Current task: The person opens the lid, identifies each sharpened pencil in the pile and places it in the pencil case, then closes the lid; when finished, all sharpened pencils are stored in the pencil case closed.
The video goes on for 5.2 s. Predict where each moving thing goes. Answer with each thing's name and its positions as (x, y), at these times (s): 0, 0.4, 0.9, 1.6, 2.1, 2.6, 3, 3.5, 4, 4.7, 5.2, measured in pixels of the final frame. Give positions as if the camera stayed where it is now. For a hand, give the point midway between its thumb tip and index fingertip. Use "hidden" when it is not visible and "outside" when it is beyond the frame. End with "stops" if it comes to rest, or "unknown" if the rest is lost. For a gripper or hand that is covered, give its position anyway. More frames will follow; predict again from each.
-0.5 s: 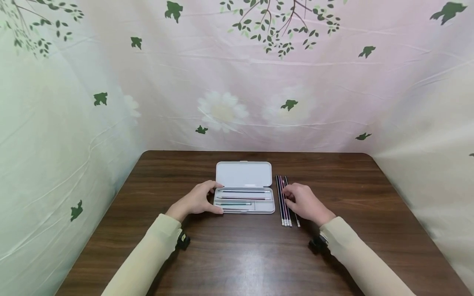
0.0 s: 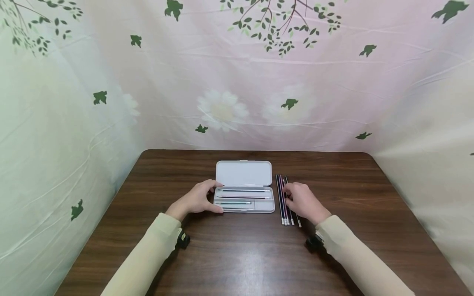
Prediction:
dark sharpened pencil: (287, 202) (288, 202) (289, 199) (273, 193) (256, 193) (242, 193) stops
right hand: (290, 197) (290, 198) (292, 197) (279, 197) (260, 195) (245, 193) (257, 187) (274, 186) (275, 184) (274, 181) unknown

